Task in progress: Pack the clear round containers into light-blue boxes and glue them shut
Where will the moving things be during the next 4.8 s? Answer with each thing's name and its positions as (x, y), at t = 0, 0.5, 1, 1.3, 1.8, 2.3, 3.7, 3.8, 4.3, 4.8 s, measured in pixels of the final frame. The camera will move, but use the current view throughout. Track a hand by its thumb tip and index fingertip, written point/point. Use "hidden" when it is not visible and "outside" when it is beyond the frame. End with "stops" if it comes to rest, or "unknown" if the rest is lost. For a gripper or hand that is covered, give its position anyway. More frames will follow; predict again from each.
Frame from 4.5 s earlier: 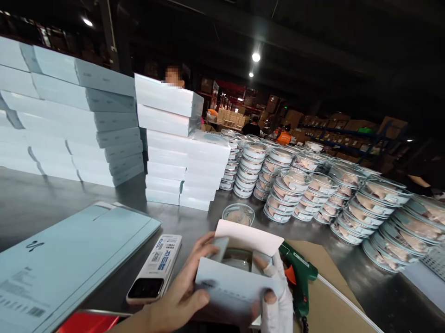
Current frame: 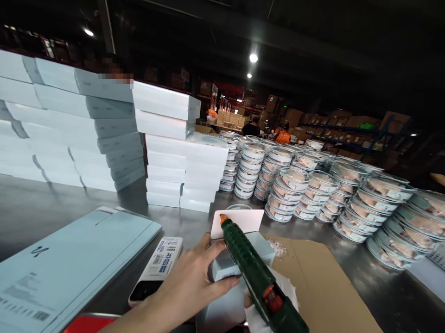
light-blue box: (233, 273) (234, 271) (229, 269) (227, 266) (223, 274) (245, 237) (214, 133) stops
light-blue box: (70, 264) (70, 264) (70, 264) (70, 264) (70, 264) (70, 264) (191, 259) (215, 254) (236, 227) (232, 251)
left hand: (228, 274)/(234, 245) (223, 270)/(227, 245) (205, 284)/(219, 251) (206, 284)/(216, 252) (209, 284)/(225, 267) (193, 220)/(196, 195) (189, 228)/(186, 224) (216, 247)/(213, 212) (227, 239)/(227, 225) (208, 216)/(215, 207)

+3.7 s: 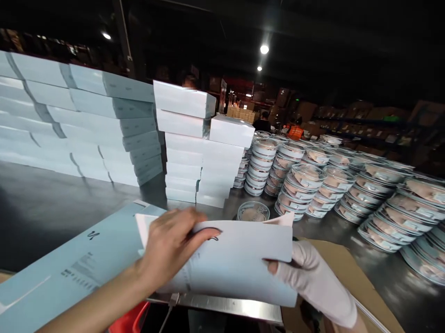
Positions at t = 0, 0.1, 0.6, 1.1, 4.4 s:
light-blue box: (222, 259) (244, 255) (259, 228) (258, 252) (255, 268)
left hand: (215, 227)/(209, 223) (239, 247)/(234, 211) (248, 238)/(246, 224) (230, 215)/(235, 206) (230, 272)/(240, 240)
right hand: (265, 260)/(258, 255) (280, 250)/(275, 260) (331, 230)/(368, 191) (287, 241)/(308, 216) (325, 272)/(333, 290)

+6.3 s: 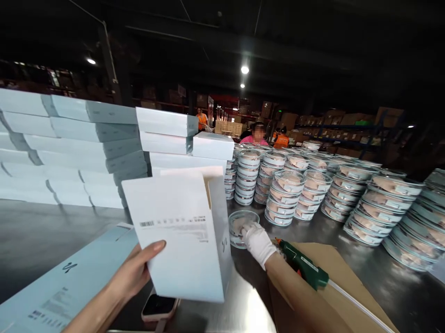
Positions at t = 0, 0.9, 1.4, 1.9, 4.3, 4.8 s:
light-blue box: (182, 236) hidden hidden (230, 268) (239, 267) (233, 271)
green hot glue gun: (303, 266) (303, 266) (303, 266) (303, 266) hidden (303, 276)

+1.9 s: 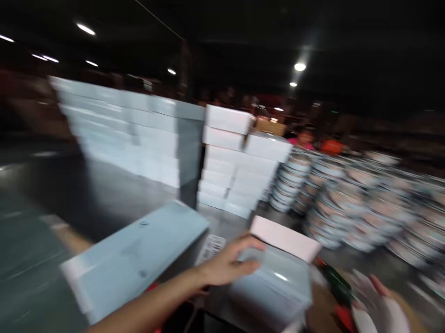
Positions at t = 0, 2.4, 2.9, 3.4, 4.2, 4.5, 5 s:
light-blue box: (273, 277) (278, 280) (271, 281) (269, 283) (266, 284) (284, 270) (277, 118)
green hot glue gun: (337, 287) hidden (369, 327) (363, 328) (359, 307) stops
left hand: (262, 269)/(268, 255) (273, 296)/(277, 263) (259, 284)/(265, 253) (249, 283)/(262, 257) (256, 284)/(264, 271) (250, 230)/(254, 218) (184, 213)/(188, 207)

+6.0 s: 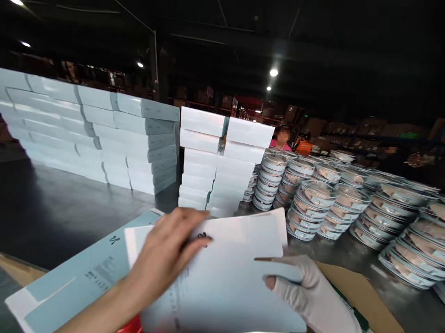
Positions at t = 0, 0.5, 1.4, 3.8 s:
light-blue box: (219, 273) (269, 249) (252, 311) outside
green hot glue gun: (359, 319) (359, 319) (359, 319) (350, 324)
left hand: (212, 250)/(209, 223) (256, 256)/(249, 217) (246, 289)/(246, 256) outside/(222, 309)
right hand: (262, 276)/(253, 278) (306, 248)/(329, 212) outside outside

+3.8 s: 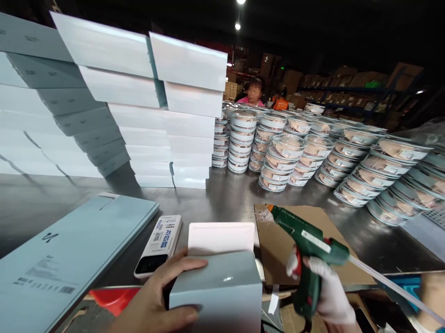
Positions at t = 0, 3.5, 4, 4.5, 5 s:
light-blue box: (217, 282) (291, 190) (279, 192) (233, 224) (223, 227)
green hot glue gun: (307, 250) hidden (292, 228) stops
clear round container: (288, 147) hidden (306, 138) (264, 180) (225, 213)
left hand: (191, 308)/(199, 263) (275, 177)/(278, 172) (264, 182)/(267, 176) (207, 238)/(224, 201) (191, 235)/(209, 214)

